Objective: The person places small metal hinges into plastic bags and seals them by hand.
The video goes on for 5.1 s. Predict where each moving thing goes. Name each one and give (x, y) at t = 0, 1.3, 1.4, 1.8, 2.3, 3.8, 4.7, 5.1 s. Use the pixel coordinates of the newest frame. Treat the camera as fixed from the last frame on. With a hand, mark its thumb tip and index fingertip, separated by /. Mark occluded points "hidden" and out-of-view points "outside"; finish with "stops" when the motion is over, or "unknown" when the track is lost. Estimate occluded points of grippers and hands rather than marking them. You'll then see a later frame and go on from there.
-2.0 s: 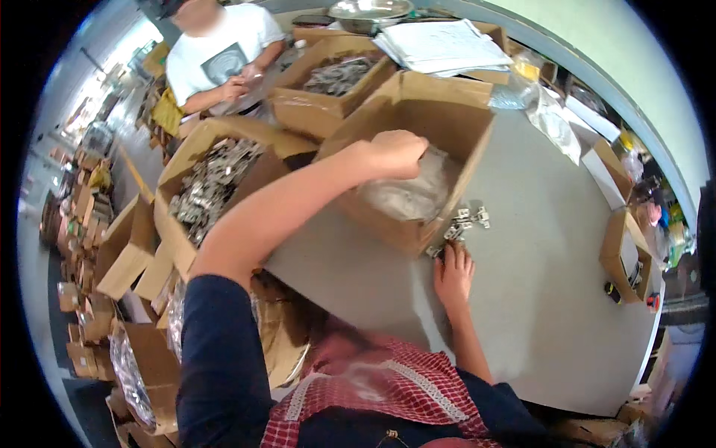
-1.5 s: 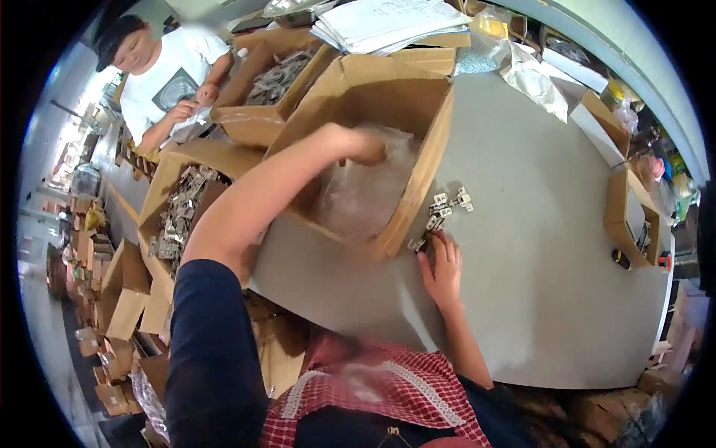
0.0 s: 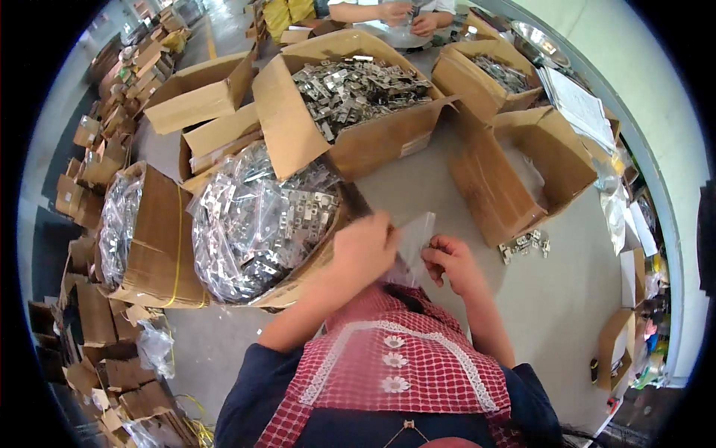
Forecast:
clear plastic zip bag: (411, 246) (389, 220) (399, 225) (428, 227) (428, 210) (437, 232) (427, 214) (430, 213)
small metal hinge: (514, 248) (514, 248) (514, 248) (514, 248) (504, 251) (440, 239) (432, 224) (427, 216)
left hand: (400, 231)/(384, 226) (404, 247)/(399, 242) (415, 258)/(409, 253) (400, 243)/(396, 237) (397, 229)/(396, 228) (420, 260)/(428, 236) (409, 245)/(414, 221) (417, 247)/(428, 227)
right hand: (425, 253)/(424, 256) (447, 245)/(450, 228) (438, 249)/(434, 232) (461, 251)/(466, 238) (496, 258)/(503, 262) (449, 253)/(445, 258) (443, 242)/(437, 240) (430, 239)/(427, 227)

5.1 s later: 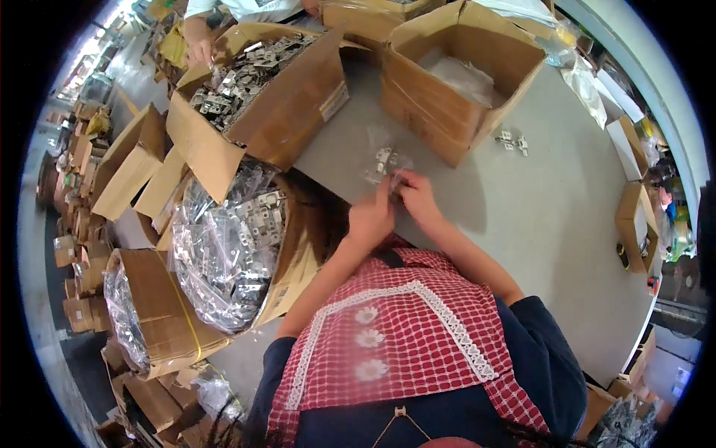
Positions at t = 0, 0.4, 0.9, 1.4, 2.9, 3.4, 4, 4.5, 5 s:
clear plastic zip bag: (386, 159) (377, 156) (373, 154) (368, 158) (374, 154) stops
small metal hinge: (384, 164) (377, 152) (366, 145) stops
small metal hinge: (512, 142) (512, 142) (512, 142) (528, 149) (441, 158) (434, 152) stops
small metal hinge: hidden hidden hidden hidden hidden hidden (204, 65) (418, 162) (454, 199)
cardboard box of empty plastic bags: (461, 82) (461, 82) (461, 82) (483, 76) stops
left hand: (385, 200)/(386, 175) (380, 198)/(373, 174) (384, 190)/(376, 166) (366, 205)/(361, 179) (245, 108)/(240, 97) (249, 95)/(247, 102) (211, 45)/(218, 46) (374, 152)/(378, 151) (372, 192)/(365, 169)
right hand: (395, 186)/(388, 175) (393, 183)/(387, 167) (394, 185)/(385, 170) (524, 144)/(525, 133) (447, 172)/(451, 151) (439, 181)/(441, 171) (457, 204)/(462, 187) (431, 188)/(415, 186) (472, 232)/(483, 205)

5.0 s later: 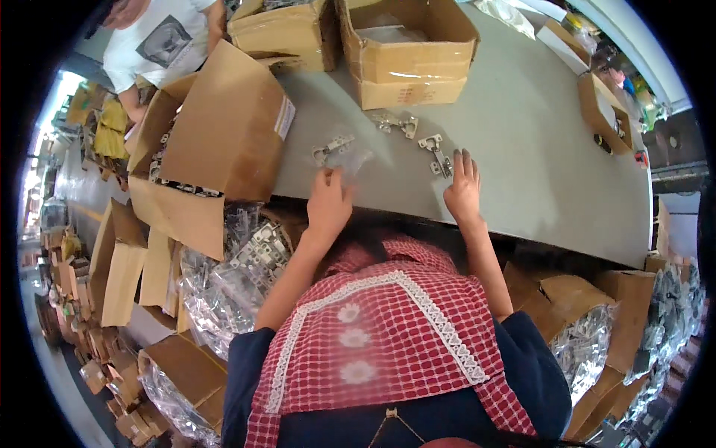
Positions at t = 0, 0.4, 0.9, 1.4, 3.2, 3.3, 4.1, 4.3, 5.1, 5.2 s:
small metal hinge: (397, 124) (397, 124) (412, 127) (380, 187) (358, 185) (360, 184) (364, 172) (360, 172) (340, 149) (338, 149)
left hand: (353, 186)/(338, 169) (355, 192)/(343, 178) (343, 189)/(336, 176) (355, 194)/(345, 186) (351, 194)/(342, 190) (348, 194)/(339, 190) (357, 199)/(347, 192) (350, 199)/(339, 193) stops
right hand: (458, 182)/(457, 154) (421, 136)/(426, 113) (425, 125)/(430, 124) (402, 184)/(401, 187) (369, 200)/(382, 195) (371, 202)/(382, 195) (368, 200)/(370, 197) (373, 205)/(364, 197) (401, 169)/(403, 159) (433, 157)/(443, 151)

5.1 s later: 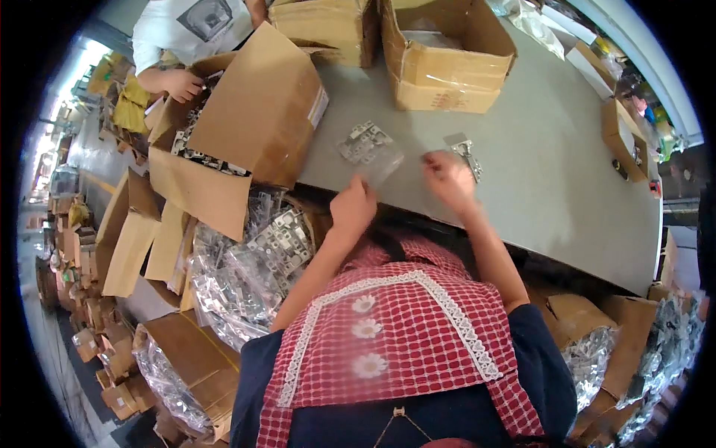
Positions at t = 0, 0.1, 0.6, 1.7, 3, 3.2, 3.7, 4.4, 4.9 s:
clear plastic zip bag: (370, 152) (369, 153) (369, 153) (370, 157) (376, 164) (377, 163) (371, 187) (145, 401) (178, 402)
small metal hinge: (469, 157) (463, 153) (471, 168) (397, 174) (385, 166) (385, 165) hidden hidden hidden
left hand: (371, 190)/(362, 183) (370, 191)/(362, 186) (371, 192)/(361, 188) (383, 198)/(373, 193) (377, 198)/(377, 205) (381, 199)/(381, 205) (358, 208)/(356, 215) (145, 434)/(142, 431) (191, 387)/(192, 391)
right hand: (428, 171)/(431, 162) (460, 164)/(470, 159) (477, 180)/(490, 177) (406, 192)/(402, 194) (385, 197)/(382, 205) (390, 195)/(389, 203) (415, 172)/(419, 180) (392, 20)/(397, 22) (353, 76)/(356, 75)

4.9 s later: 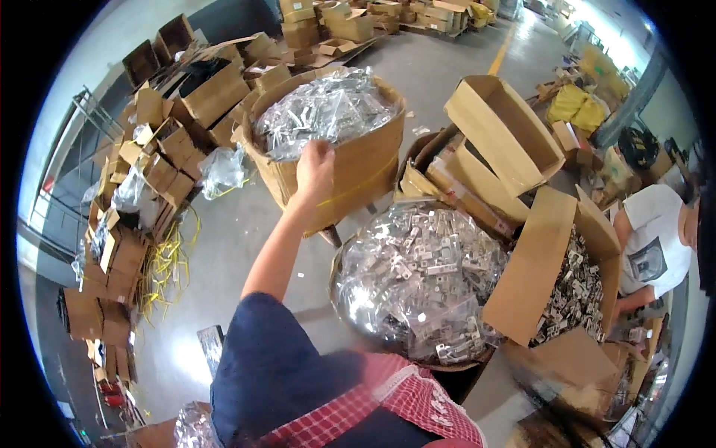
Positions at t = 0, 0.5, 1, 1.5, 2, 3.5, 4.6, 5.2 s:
clear plastic zip bag: hidden hidden hidden (597, 433) (521, 312) (475, 335) (463, 240) (472, 253)
large cardboard box of loose hinges: (563, 286) (563, 286) (563, 286) (563, 286) (563, 286) (563, 286) (559, 294) (564, 306)
left hand: (329, 150)/(323, 146) (334, 156)/(318, 150) (363, 172)/(364, 164) (411, 211)/(421, 205) (507, 341)/(518, 333) (466, 339)/(457, 344) (434, 246)/(436, 242) (456, 271)/(468, 263)
right hand: (553, 389)/(553, 391) (552, 402)/(554, 402) (551, 428)/(554, 427) (599, 440)/(601, 440) (492, 369)/(513, 352) (476, 350)/(473, 356) (590, 326)/(595, 324) (517, 358)/(520, 364)

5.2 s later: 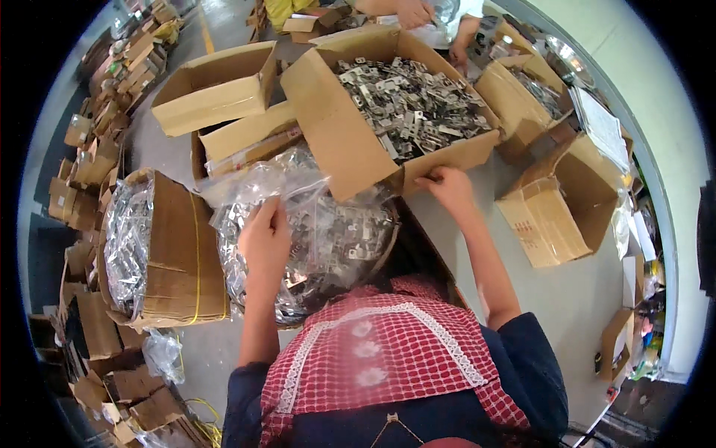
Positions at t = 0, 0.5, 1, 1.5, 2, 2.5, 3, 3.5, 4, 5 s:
clear plastic zip bag: (268, 185) (286, 151) (270, 184) (274, 178) (282, 179) (282, 161) (337, 153) stops
small metal hinge: hidden (432, 128) (423, 131) (427, 126) (377, 145) (365, 174) (350, 150) (338, 151) stops
small metal hinge: hidden hidden hidden hidden hidden hidden hidden (426, 138) (408, 125) (380, 168)
left hand: (277, 209)/(277, 194) (292, 202)/(291, 189) (274, 215)/(270, 208) (279, 217)/(277, 208) (285, 215)/(275, 203) (295, 195)/(283, 191) (358, 194)/(345, 184) (333, 190)/(323, 184) (330, 195)/(317, 191) (325, 189)/(315, 188)
right hand: (422, 182)/(434, 181) (434, 127)/(439, 121) (433, 136)/(437, 134) (440, 140)/(445, 144) (391, 153)/(406, 153) (388, 166)/(392, 171) (365, 165)/(366, 172) (422, 128)/(434, 128) (421, 144)/(426, 139) (395, 167)/(405, 155)

